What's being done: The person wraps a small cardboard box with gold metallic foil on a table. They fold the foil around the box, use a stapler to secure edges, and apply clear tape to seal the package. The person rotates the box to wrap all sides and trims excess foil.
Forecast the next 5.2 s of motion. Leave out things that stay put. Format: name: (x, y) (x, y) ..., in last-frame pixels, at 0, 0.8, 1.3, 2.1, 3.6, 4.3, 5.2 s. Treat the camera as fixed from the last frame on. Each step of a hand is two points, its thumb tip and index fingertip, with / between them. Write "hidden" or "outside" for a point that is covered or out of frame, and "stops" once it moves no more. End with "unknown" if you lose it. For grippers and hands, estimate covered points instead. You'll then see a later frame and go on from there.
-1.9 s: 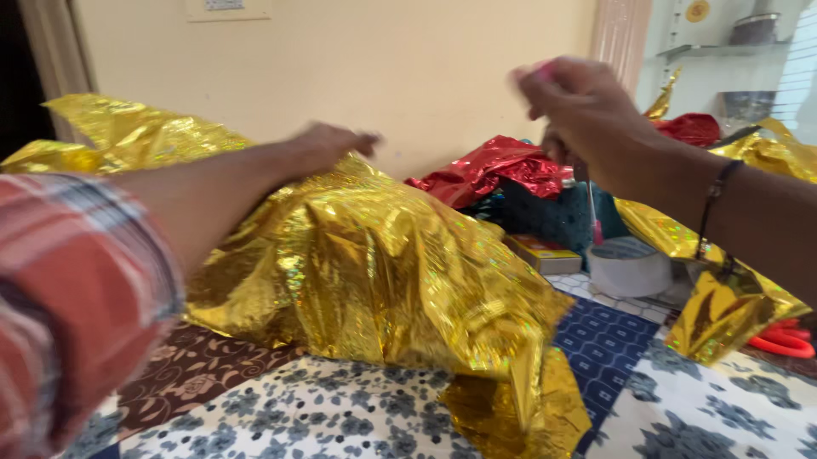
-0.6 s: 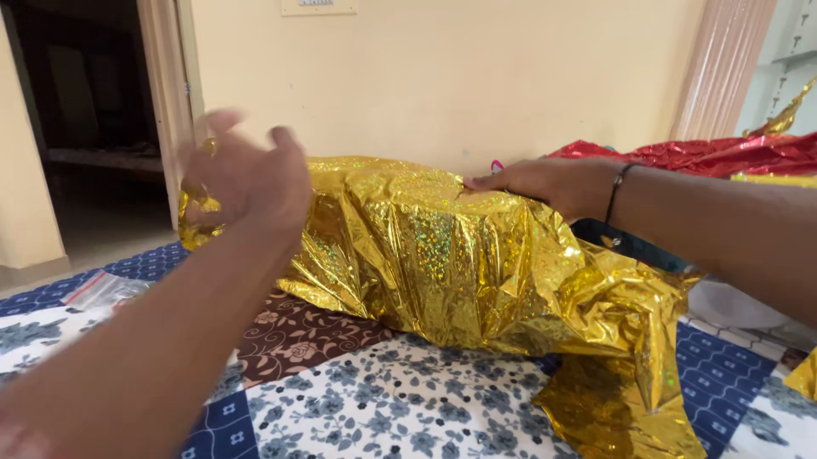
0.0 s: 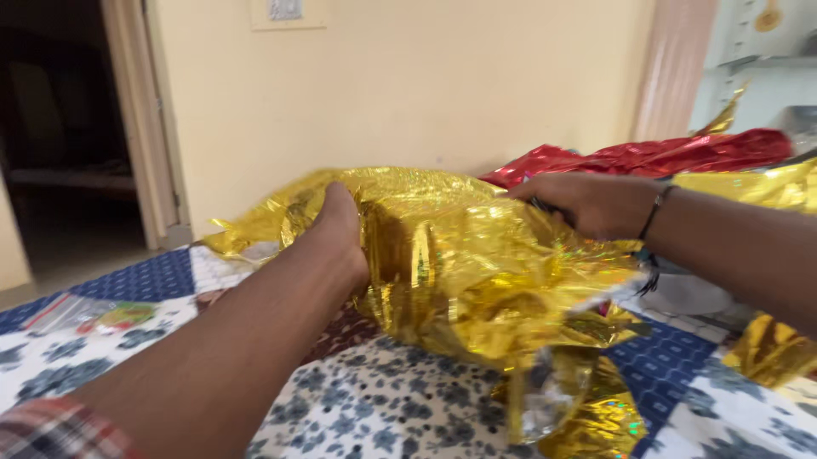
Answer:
large gold foil sheet with silver backing: (440, 255) (456, 253) (539, 193) (613, 203) (559, 281) (552, 295) (584, 277)
pink and silver stapler: (543, 204) hidden hidden hidden (692, 248) (727, 216) (720, 215)
left hand: (366, 188)/(341, 214) (350, 204)/(351, 241) (363, 175)/(450, 174) (518, 194)/(568, 205) (594, 260)/(575, 212) (576, 273)/(572, 200) (669, 212)/(643, 127)
right hand: (547, 236)/(500, 207) (536, 202)/(506, 231) (564, 204)/(526, 212) (641, 186)/(610, 206) (659, 200)/(635, 225) (752, 156)/(718, 163) (690, 181)/(695, 191)

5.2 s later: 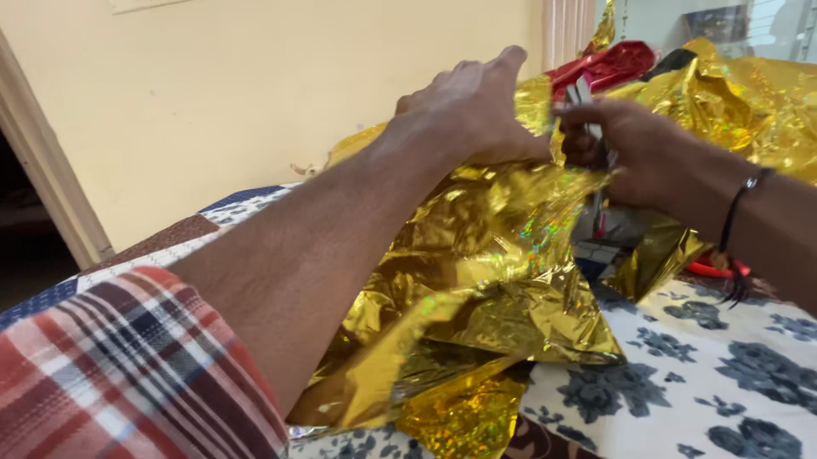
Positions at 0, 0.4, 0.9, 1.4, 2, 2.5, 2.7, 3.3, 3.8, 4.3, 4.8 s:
large gold foil sheet with silver backing: (466, 236) (324, 201) (244, 245) (310, 403) stops
crumpled gold foil sheet: (536, 319) (536, 319) (536, 319) (536, 319) (465, 248) (454, 253) (468, 250) (459, 259) (463, 269) (473, 272) (329, 257)
small cardboard box: hidden hidden (348, 152) (348, 152) (348, 152) (348, 152) (348, 152) (348, 152) (409, 161) (402, 163) (346, 157)
pink and silver stapler: (591, 147) (592, 161) (569, 196) (625, 276) hidden hidden hidden (587, 294) stops
left hand: (537, 153)/(506, 67) (290, 43)/outside (95, 245)/(42, 225) (81, 34)/(100, 45) (367, 162)/(373, 181) (340, 160)/(345, 184) (371, 179)/(360, 180) (366, 203)/(266, 181) (398, 136)/(359, 127) (380, 156)/(360, 180) (304, 122)/(316, 150)
right hand: (569, 115)/(575, 125) (562, 123)/(566, 135) (542, 154)/(544, 162) (511, 234)/(510, 209) (521, 239)/(510, 224) (471, 165)/(470, 152) (494, 176)/(489, 179) (573, 103)/(604, 74) (510, 141)/(503, 172) (481, 152)/(471, 205) (405, 185)/(418, 219)

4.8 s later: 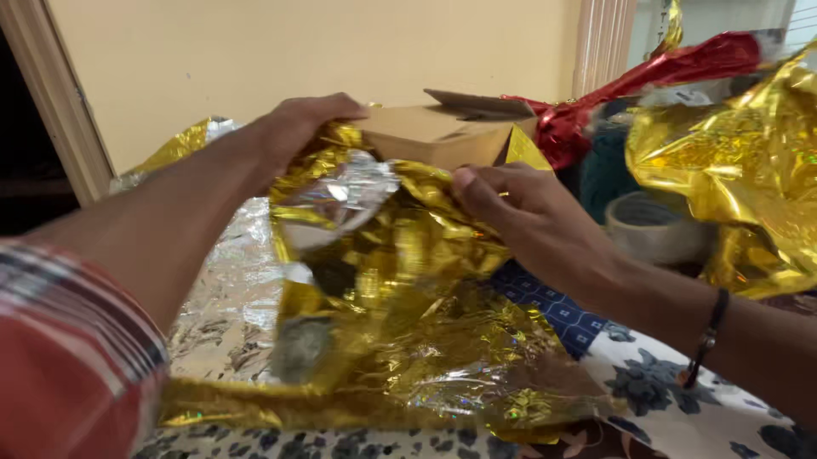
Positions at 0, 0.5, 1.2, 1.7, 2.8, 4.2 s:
crumpled gold foil sheet: (377, 242) (358, 272) (388, 261) (397, 258) (371, 253) (375, 259)
small cardboard box: (440, 140) (438, 176) (467, 176) (468, 177) (430, 169) (373, 192)
pink and silver stapler: (666, 286) (666, 286) (666, 286) (666, 287) (430, 73) (351, 166)
left hand: (363, 111)/(368, 139) (342, 159)/(344, 163) (428, 163)/(393, 160) (410, 163)/(369, 177) (360, 157)/(361, 139) (396, 205)/(387, 145)
right hand: (464, 177)/(465, 212) (451, 210)/(436, 219) (593, 167)/(589, 160) (584, 263)/(604, 256) (498, 35)/(477, 59) (414, 190)/(402, 151)

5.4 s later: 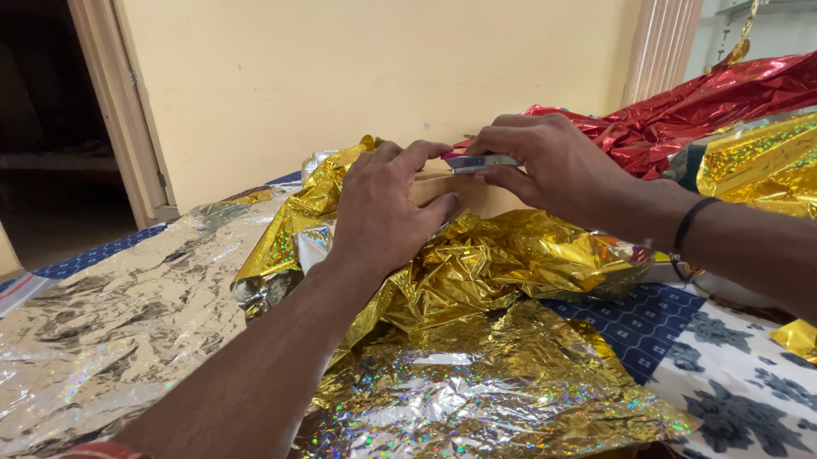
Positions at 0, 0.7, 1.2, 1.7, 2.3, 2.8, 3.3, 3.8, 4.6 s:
crumpled gold foil sheet: (447, 261) (447, 261) (452, 264) (494, 249) stops
small cardboard box: (466, 194) (481, 195) (491, 187) (495, 175) (507, 172) (524, 173) stops
pink and silver stapler: (483, 162) (481, 156) (636, 120) (601, 126) (580, 141) (605, 138) (604, 139) (593, 141) (607, 159)
left hand: (456, 206)/(442, 153) (459, 206)/(436, 147) (413, 210)/(411, 178) (466, 109)/(467, 107) (475, 164)/(464, 156) (488, 155)/(476, 156) (503, 143)/(488, 145) (530, 156)/(506, 159) (533, 156)/(520, 157)
right hand: (477, 180)/(468, 157) (487, 169)/(475, 148) (603, 141)/(606, 142) (572, 149)/(581, 149) (550, 159)/(565, 152) (558, 156)/(584, 178) (561, 158)/(588, 180) (560, 157)/(584, 179) (593, 135)/(584, 170)

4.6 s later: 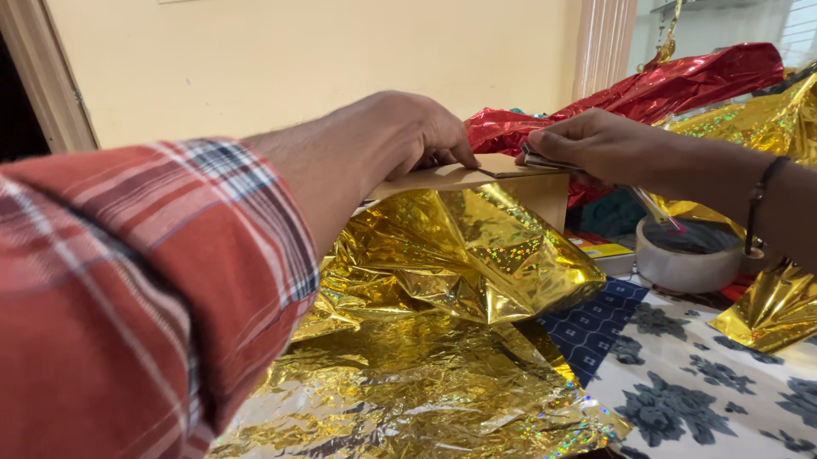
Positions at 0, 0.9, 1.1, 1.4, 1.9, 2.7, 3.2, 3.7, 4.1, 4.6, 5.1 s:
small cardboard box: (466, 181) (472, 182) (471, 183) (471, 179) (470, 180) (475, 184) (475, 186) (475, 185) (479, 188) (474, 182) (480, 203)
pink and silver stapler: (546, 159) (532, 155) (531, 156) (530, 159) (532, 158) (497, 157) (491, 159) stops
left hand: (479, 160)/(467, 161) (479, 159)/(471, 163) (477, 158)/(468, 167) (478, 159)/(474, 169) (483, 158)/(473, 170) (479, 159)/(470, 173) (477, 161)/(470, 178) stops
right hand: (530, 137)/(527, 171) (524, 142)/(520, 163) (523, 144)/(520, 158) (520, 146)/(517, 157) (526, 146)/(523, 165) (506, 159)/(486, 151) (503, 161)/(486, 150) stops

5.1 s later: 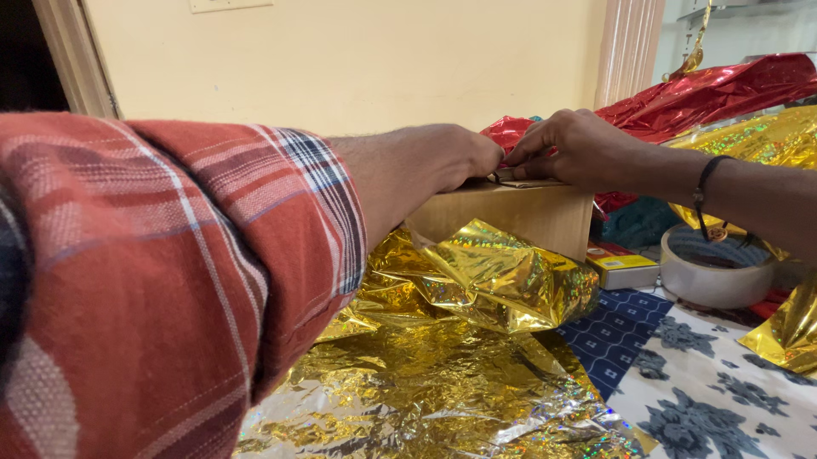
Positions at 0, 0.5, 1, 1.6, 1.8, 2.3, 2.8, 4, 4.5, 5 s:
crumpled gold foil sheet: (466, 280) (466, 280) (466, 280) (466, 280) (466, 280) (466, 280) (375, 259) (386, 261) (379, 265) (387, 270)
small cardboard box: (498, 210) (502, 213) (499, 205) (486, 191) (486, 191) (486, 191) (477, 191) (485, 194) (488, 195) (500, 196)
pink and silver stapler: (511, 171) (513, 171) (512, 168) (516, 164) (518, 157) (587, 110) (594, 124) (528, 160) (477, 142) (431, 162)
left hand: (494, 160)/(492, 187) (496, 157)/(496, 188) (477, 137)/(490, 171) (427, 91)/(474, 104) (424, 94)/(464, 113) (473, 95)/(483, 103) (347, 161)/(337, 155) (394, 192)/(419, 178) (385, 179)/(339, 158) (388, 176)/(347, 170)
right hand: (525, 175)/(508, 163) (527, 176)/(507, 166) (523, 174)/(509, 165) (523, 165)/(511, 151) (526, 162)/(518, 147) (585, 105)/(586, 96) (575, 98)/(571, 114) (500, 164)/(500, 167) (427, 121)/(439, 158) (417, 165)/(414, 170)

